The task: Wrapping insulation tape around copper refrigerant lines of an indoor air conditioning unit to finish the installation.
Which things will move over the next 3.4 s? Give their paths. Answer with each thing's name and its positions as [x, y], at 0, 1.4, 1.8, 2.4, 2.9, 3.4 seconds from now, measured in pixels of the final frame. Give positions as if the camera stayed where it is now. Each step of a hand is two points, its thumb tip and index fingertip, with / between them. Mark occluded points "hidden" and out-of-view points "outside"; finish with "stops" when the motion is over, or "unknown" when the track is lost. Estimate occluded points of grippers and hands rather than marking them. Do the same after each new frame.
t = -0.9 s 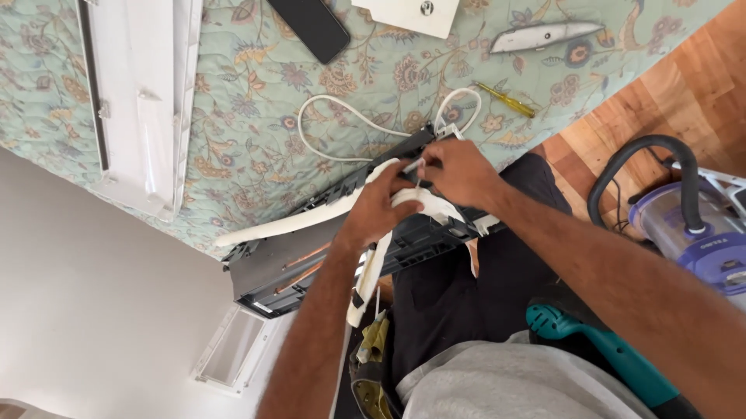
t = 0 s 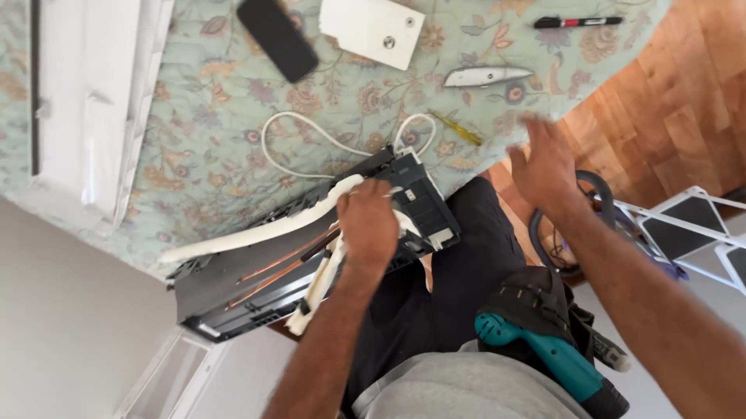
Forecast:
silver utility knife: [486, 77] [389, 210] [388, 211] [404, 212] [470, 199] [496, 102]
thin white tie strip: [395, 191] [371, 190] [372, 192] hidden hidden [334, 113]
left hand: [386, 201]/[387, 194] [382, 166]/[386, 161] [386, 166]/[389, 161] [390, 132]/[394, 131] [344, 116]/[337, 108] [375, 256]/[372, 236]
right hand: [511, 151]/[522, 119] [402, 197]/[412, 231] [401, 200]/[409, 221] [410, 214]/[421, 214] [477, 202]/[481, 216] [494, 124]/[505, 89]

